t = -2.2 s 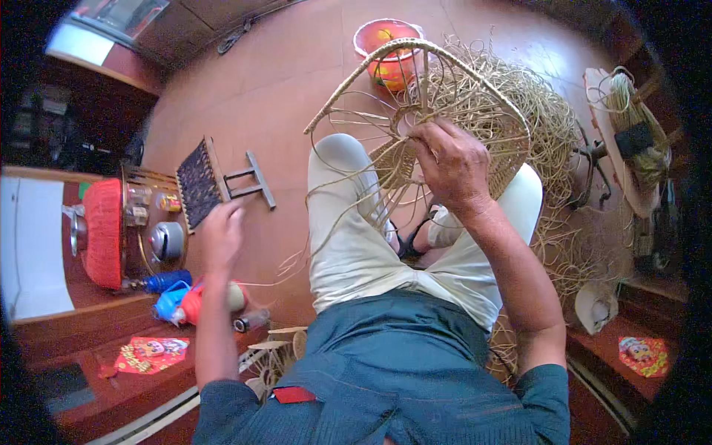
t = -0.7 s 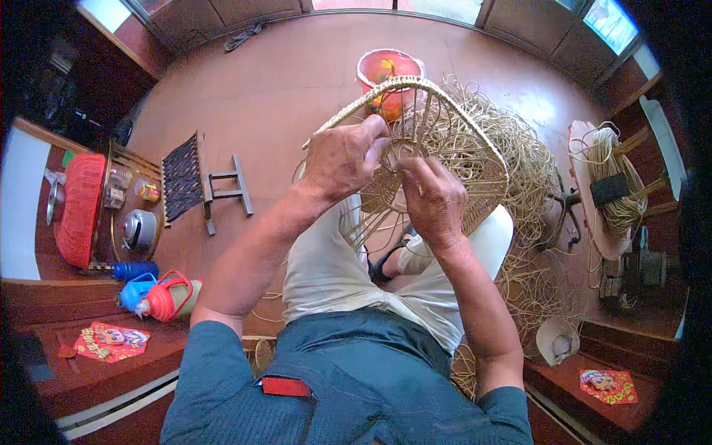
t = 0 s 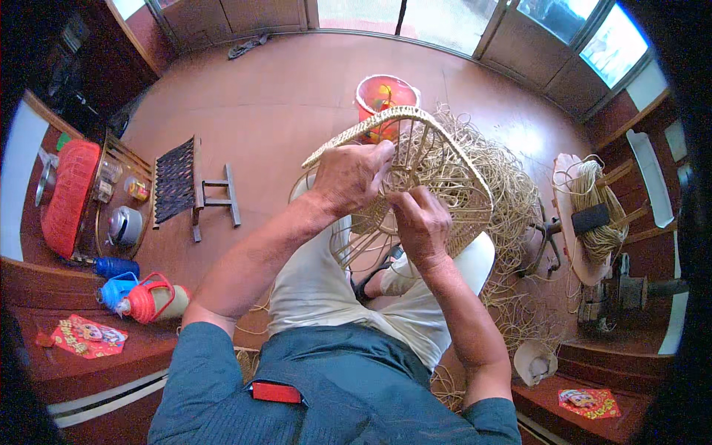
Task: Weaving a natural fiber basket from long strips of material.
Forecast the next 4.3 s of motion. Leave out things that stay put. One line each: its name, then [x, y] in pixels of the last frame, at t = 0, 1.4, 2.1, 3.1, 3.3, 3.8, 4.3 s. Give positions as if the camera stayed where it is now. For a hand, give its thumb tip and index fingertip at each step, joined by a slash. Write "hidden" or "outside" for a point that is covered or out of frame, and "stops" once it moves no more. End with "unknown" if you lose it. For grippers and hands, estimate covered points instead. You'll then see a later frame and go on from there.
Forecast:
partly woven wicker basket: [403, 180] [401, 187] [400, 195] [404, 195] [412, 187] [412, 191] [417, 196]
long fiber weaving strand: [298, 184] [321, 208] [316, 210] [413, 164] [405, 192] [412, 181] [431, 190]
left hand: [386, 165]/[381, 159] [416, 112]/[410, 107] [420, 112]/[418, 105] [413, 161]/[410, 152] [396, 189]/[389, 181] [401, 186]/[393, 182] [411, 187]/[401, 183]
right hand: [394, 203]/[394, 199] [429, 202]/[427, 190] [466, 134]/[467, 126] [423, 168]/[437, 169] [411, 200]/[426, 204] [413, 224]/[428, 211] [424, 228]/[432, 215]

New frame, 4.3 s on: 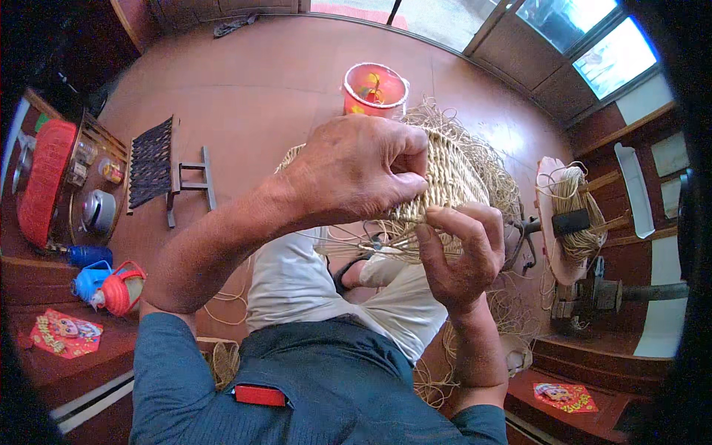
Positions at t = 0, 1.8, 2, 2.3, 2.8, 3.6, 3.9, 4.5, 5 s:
partly woven wicker basket: [417, 191] [417, 188] [420, 189] [423, 190] [406, 180] [382, 170] [382, 170] [397, 161] [393, 165]
long fiber weaving strand: [425, 184] [410, 187] [421, 195] [425, 209] [402, 178] [351, 150] [358, 140] [366, 135] [365, 133]
left hand: [412, 182]/[401, 176] [402, 195]/[414, 177] [408, 202]/[420, 189] [408, 209]/[434, 198] [388, 189]/[428, 160] [402, 208]/[402, 170] [420, 151]/[414, 136] [411, 180]/[402, 163] [407, 180]/[399, 171]
right hand: [421, 224]/[433, 212] [418, 224]/[429, 217] [418, 224]/[428, 217] [418, 223]/[429, 216] [417, 202]/[434, 183] [428, 148]/[431, 141] [422, 132]/[425, 128] stops

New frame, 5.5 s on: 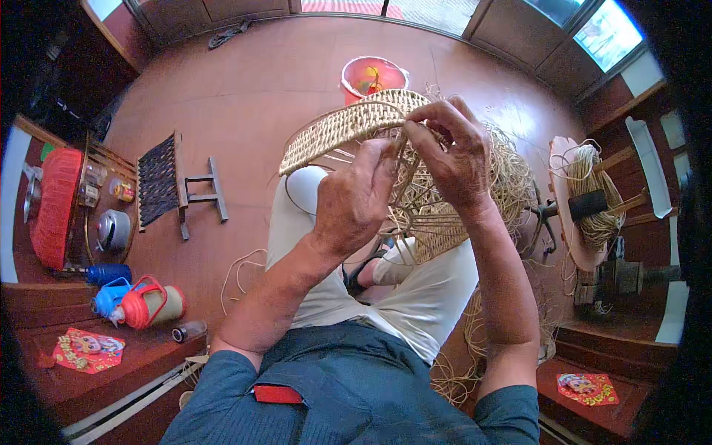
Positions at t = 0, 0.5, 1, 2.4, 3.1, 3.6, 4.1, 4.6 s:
partly woven wicker basket: [395, 167] [389, 170] [392, 171] [393, 171] [381, 173] [388, 176] [391, 174] [396, 173]
long fiber weaving strand: [362, 111] [350, 113] [328, 119] [346, 134] [302, 205] [302, 205] [302, 205] [322, 212]
left hand: [393, 165]/[390, 152] [381, 174]/[380, 170] [365, 183]/[375, 169] [356, 189]/[368, 176] [415, 336]/[417, 334] [434, 361]/[431, 372] [432, 341]/[428, 355] [359, 254]/[364, 235]
right hand: [411, 127]/[417, 121] [401, 123]/[410, 120] [416, 185]/[419, 176] [377, 215]/[374, 211] [352, 239]/[358, 238] [350, 239]/[358, 237] [353, 243]/[359, 238] [380, 246]/[367, 253]

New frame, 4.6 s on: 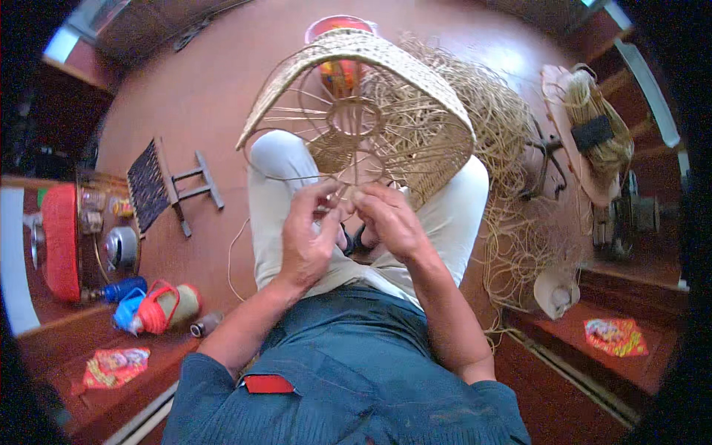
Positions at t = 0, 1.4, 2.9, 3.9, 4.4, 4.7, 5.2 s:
partly woven wicker basket: [362, 120] [354, 123] [356, 117] [382, 119] [378, 118] stops
long fiber weaving strand: [295, 178] [286, 181] [300, 179] [367, 149] [344, 154] [353, 141] [329, 183]
left hand: [339, 214]/[342, 192] [315, 208]/[312, 192] [353, 177]/[360, 173] [363, 159]/[368, 165] [329, 119]/[337, 121] [348, 128]/[346, 113] [358, 113]/[353, 108]
right hand: [359, 201]/[348, 211] [375, 190]/[381, 206] [388, 187]/[383, 176] [380, 141]/[384, 139] [375, 132]/[380, 130] [374, 134]/[380, 130] [372, 136]/[370, 126]

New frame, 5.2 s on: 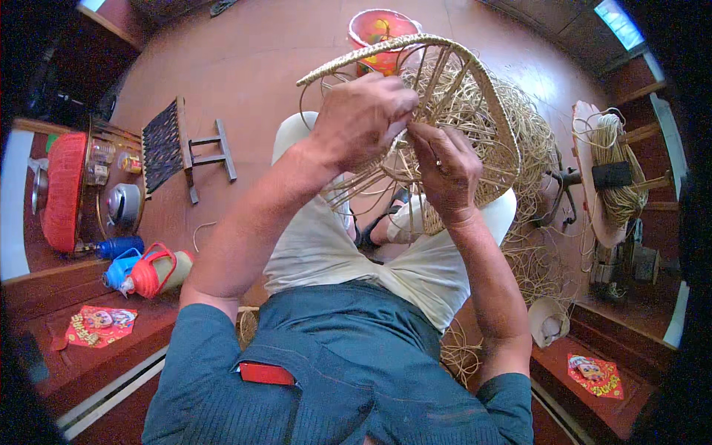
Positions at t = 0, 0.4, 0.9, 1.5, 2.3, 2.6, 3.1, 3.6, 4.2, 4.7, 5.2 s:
long fiber weaving strand: [362, 176] [304, 192] [318, 182] [316, 180] [310, 173] [302, 161] [315, 145] [317, 98] [321, 131] [320, 139] [324, 136]
left hand: [407, 113]/[403, 107] [392, 178]/[398, 163] [418, 160]/[423, 141] [413, 149]/[420, 155] [401, 145]/[397, 146] [384, 133]/[382, 128] [380, 166]/[383, 158] [408, 120]/[412, 112] [389, 174]/[376, 132] [398, 182]/[380, 133] [420, 179]/[394, 132]

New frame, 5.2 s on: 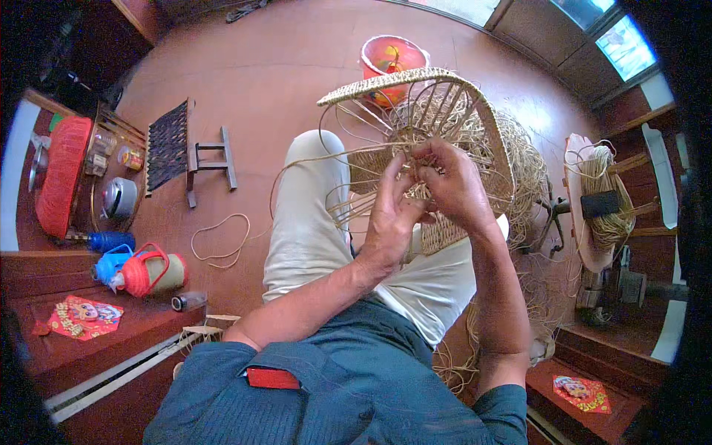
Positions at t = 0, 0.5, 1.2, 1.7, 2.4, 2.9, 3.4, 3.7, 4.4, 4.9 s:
partly woven wicker basket: [423, 147] [424, 149] [416, 145] [423, 154] [419, 156] [420, 156] [420, 155] [412, 171] [414, 163] [406, 168]
long fiber weaving strand: [334, 155] [338, 148] [341, 151] [274, 186] [308, 190] [254, 176] [309, 99] [305, 139] [326, 123] [316, 120]
left hand: [420, 201]/[398, 156] [397, 184]/[394, 173] [382, 200]/[389, 204] [171, 201]/[179, 210] [263, 170]/[264, 151] [161, 184]/[160, 182] [233, 129]/[238, 121] [413, 131]/[408, 119] [412, 124]/[401, 113] [398, 125]/[393, 124]
right hand: [423, 165]/[418, 152] [417, 166]/[415, 154] [409, 173]/[413, 161] [411, 150]/[419, 143] [409, 145]/[417, 145] [413, 145]/[418, 145] [425, 141]/[428, 147] [413, 160]/[418, 165] [409, 151]/[411, 159] [409, 157]/[411, 161]

